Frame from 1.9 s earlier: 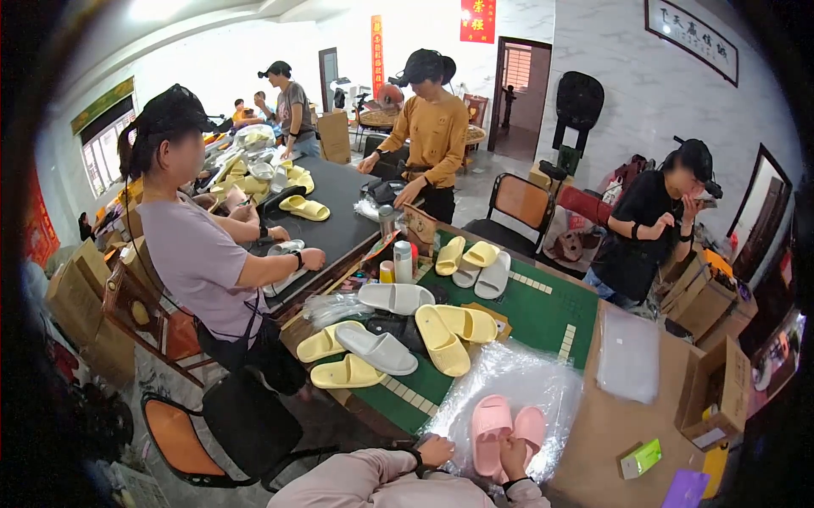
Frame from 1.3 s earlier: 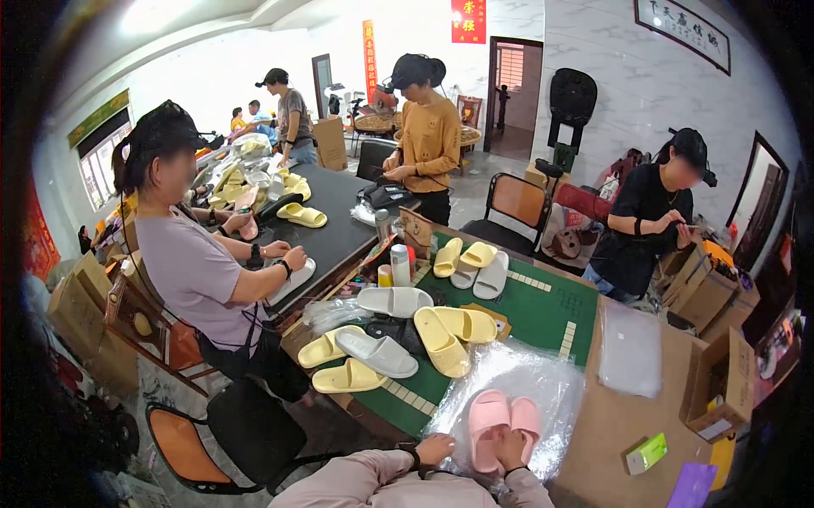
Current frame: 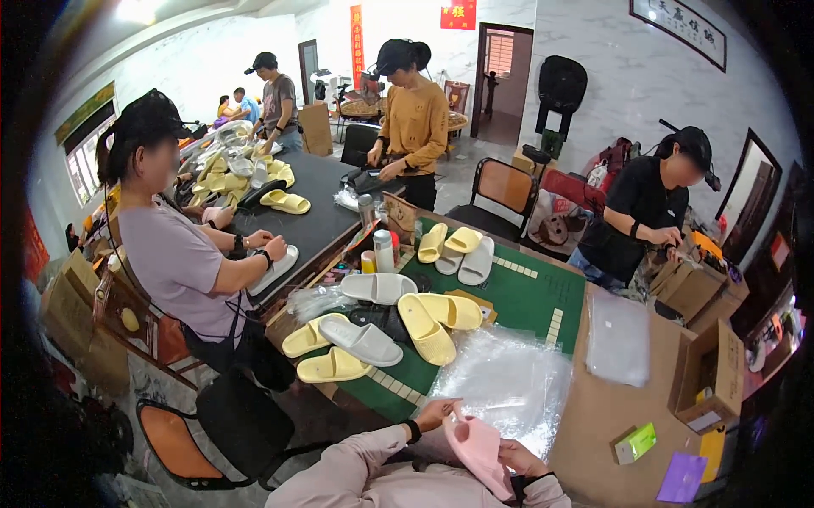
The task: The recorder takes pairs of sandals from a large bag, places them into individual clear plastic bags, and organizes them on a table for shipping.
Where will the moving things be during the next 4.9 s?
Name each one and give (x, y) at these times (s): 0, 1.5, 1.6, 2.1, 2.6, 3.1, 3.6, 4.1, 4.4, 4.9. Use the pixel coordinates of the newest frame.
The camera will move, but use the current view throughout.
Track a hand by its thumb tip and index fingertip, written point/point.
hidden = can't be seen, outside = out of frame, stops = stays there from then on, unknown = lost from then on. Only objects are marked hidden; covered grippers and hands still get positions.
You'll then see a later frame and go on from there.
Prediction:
pair of pink sandals: (478, 453) (516, 403) (517, 406) (505, 419) (516, 402) (516, 402) (516, 402) (510, 406) (543, 413) outside
clear plastic bag: (501, 387) (512, 397) (512, 399) (504, 407) (516, 406) (509, 404) (513, 399) (520, 417) (542, 429) outside
left hand: (456, 406)/(461, 401) (489, 452)/(503, 446) (485, 449)/(496, 449) (456, 444)/(466, 427) (451, 442)/(461, 432) (445, 437)/(451, 423) (444, 429)/(447, 426) (452, 420)/(459, 407) (440, 434)/(462, 424) (438, 434)/(453, 431)
right hand: (490, 453)/(481, 446) (498, 417)/(509, 411) (499, 416)/(511, 410) (483, 442)/(505, 423) (483, 445)/(505, 425) (481, 451)/(500, 432) (454, 450)/(459, 449) (466, 421)/(484, 403) (520, 425)/(539, 423) unknown

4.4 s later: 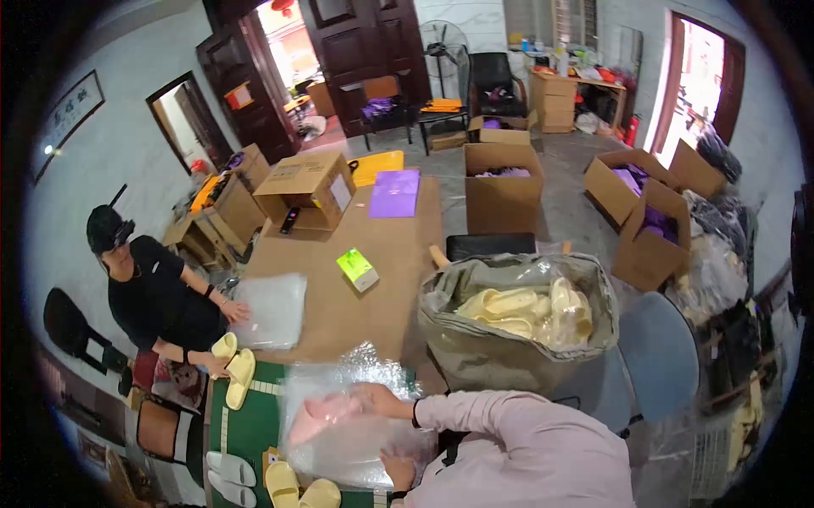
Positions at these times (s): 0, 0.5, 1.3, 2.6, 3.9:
pair of pink sandals: (324, 417) (470, 251) (513, 319) (496, 317) (493, 342)
clear plastic bag: (337, 417) (469, 249) (513, 317) (504, 313) (495, 327)
left hand: (406, 460)/(386, 447) (408, 459)/(398, 449) (404, 454)/(391, 444) (421, 423)/(413, 410) (424, 371)/(420, 366)
right hand: (355, 413)/(347, 394) (539, 266)/(526, 266) (549, 331)/(545, 328) (495, 335)/(495, 315) (597, 279)/(614, 264)

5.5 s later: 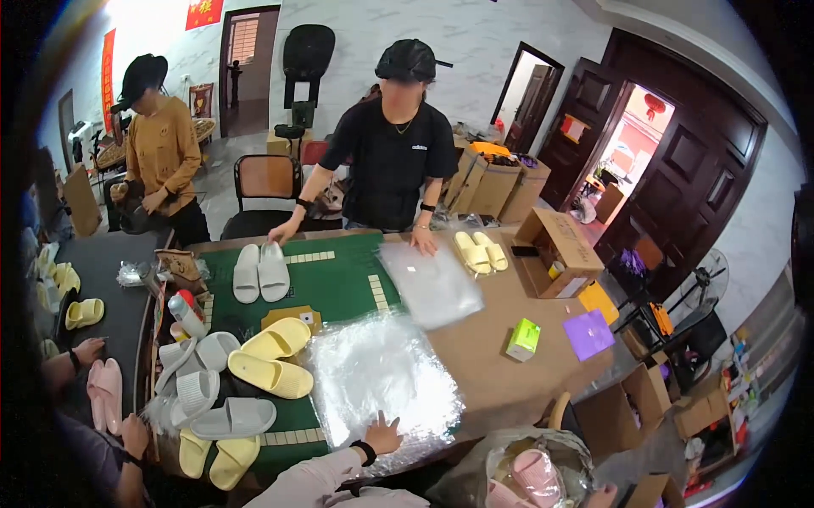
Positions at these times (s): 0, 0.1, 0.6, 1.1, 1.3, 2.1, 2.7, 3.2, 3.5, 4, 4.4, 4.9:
large gray-green sack: (519, 472) (519, 472) (519, 472) (519, 472) (519, 472) (521, 471) (536, 447) stops
left hand: (404, 437)/(399, 417) (398, 437)/(394, 419) (386, 436)/(377, 416) (365, 445)/(359, 433) (370, 445)/(364, 432) (379, 448)/(374, 434) (375, 451)/(369, 437) (367, 451)/(361, 438) (364, 449)/(362, 436) (330, 420)/(324, 408) (295, 379)/(272, 355) (294, 367)/(284, 357)
right hand: (606, 482)/(613, 482) (599, 461)/(603, 459) (436, 405)/(443, 389) (414, 441)/(414, 424) (476, 475)/(467, 460) (496, 470)/(498, 457) (342, 406)/(333, 393) (383, 402)/(393, 380) (377, 411)/(381, 388) (368, 424)/(365, 402) (372, 441)/(360, 412) (368, 440)/(359, 412)

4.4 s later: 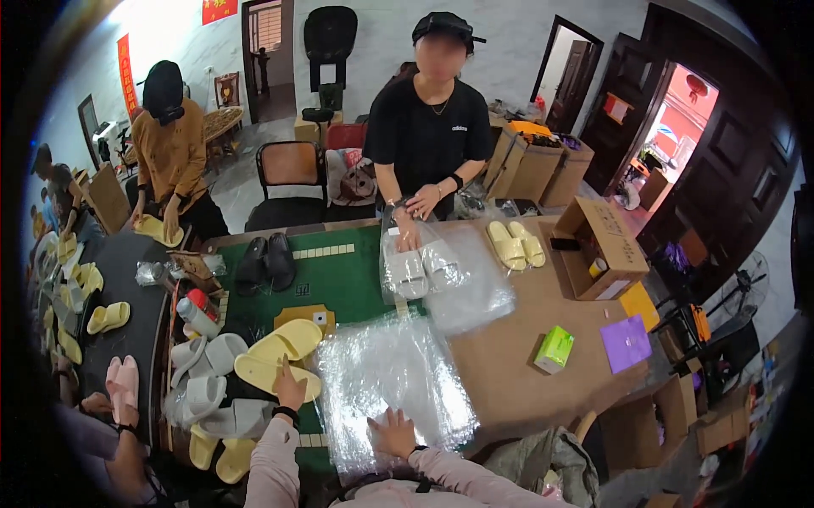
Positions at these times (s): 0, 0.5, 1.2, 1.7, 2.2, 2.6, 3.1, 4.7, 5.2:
pair of yellow sandals: (279, 361) (283, 362) (292, 369) (264, 362) (387, 395) (390, 394) (386, 384) (422, 414) (399, 451)
left hand: (305, 381)/(282, 356) (308, 365)/(298, 353) (309, 368)/(309, 364) (243, 362)/(266, 350) (369, 384)/(385, 372) (388, 418)/(391, 420) (383, 463)/(383, 445) (385, 449)/(382, 446) (375, 434)/(376, 432)
right hand: (380, 447)/(371, 417) (377, 445)/(370, 417) (376, 447)/(371, 417) (376, 438)/(372, 412) (424, 398)/(411, 397) (425, 401)/(429, 383) (386, 405)/(379, 399) (439, 427)/(434, 413) (426, 458)/(413, 448)

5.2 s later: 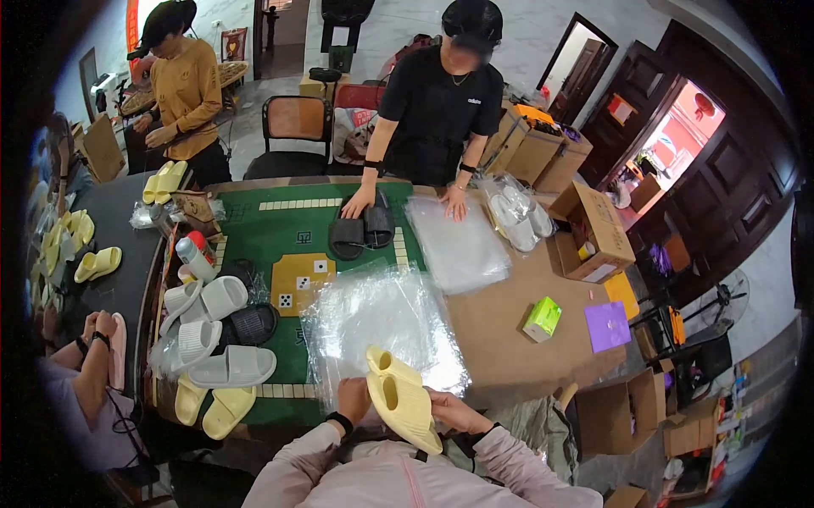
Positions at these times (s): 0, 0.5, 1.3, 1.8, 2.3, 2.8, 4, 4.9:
pair of yellow sandals: (401, 398) (400, 410) (425, 373) (422, 373) (417, 401) (413, 389) (427, 349) (427, 359)
clear plastic bag: (382, 337) (380, 332) (380, 333) (377, 335) (380, 335) (384, 341) (413, 330) (424, 339)
left hand: (368, 387)/(368, 385) (356, 374)/(355, 366) (372, 389)/(380, 368) (371, 385)/(381, 364) (360, 370)/(360, 369) (363, 368)/(363, 354) (413, 411)/(430, 394) (396, 392)/(397, 366)
right hand: (423, 408)/(410, 398) (420, 416)/(403, 407) (421, 393)/(416, 382) (421, 389)/(423, 383) (432, 405)/(423, 397) (422, 388)/(414, 381) (408, 379)/(415, 362) (420, 375)/(425, 367)

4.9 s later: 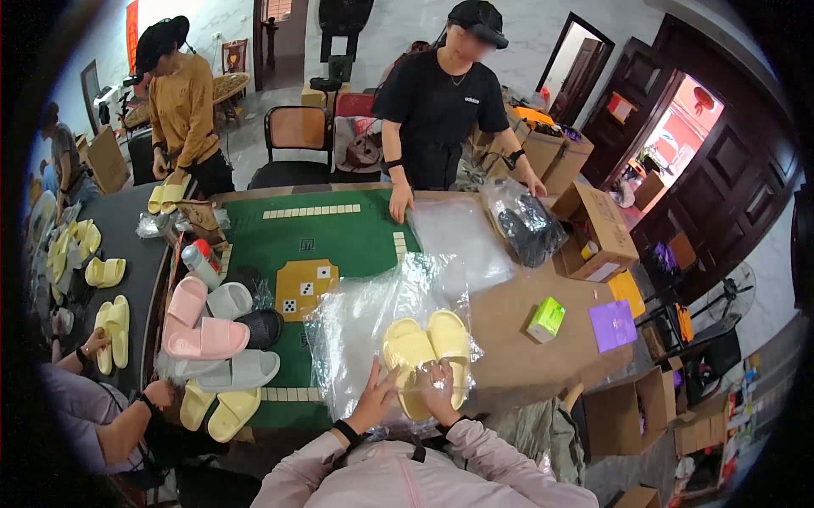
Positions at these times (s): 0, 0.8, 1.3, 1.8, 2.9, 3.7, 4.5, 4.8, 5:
pair of yellow sandals: (427, 359) (431, 360) (407, 355) (406, 343) (406, 343) (412, 342) (612, 475) (592, 495) (561, 486)
clear plastic bag: (426, 340) (424, 350) (405, 349) (401, 344) (400, 339) (409, 341) (601, 469) (565, 489) (551, 483)
left hand: (398, 394)/(399, 367) (394, 408)/(398, 384) (378, 402)/(375, 383) (373, 413)/(380, 388) (380, 403)/(380, 386) (387, 404)/(379, 388) (371, 422)/(378, 395) stops
right hand: (423, 376)/(427, 368) (415, 365)/(425, 359) (405, 411)/(410, 376) (395, 396)/(409, 370) (401, 402)/(401, 380) (430, 377)/(431, 360) outside/(626, 498) outside outside

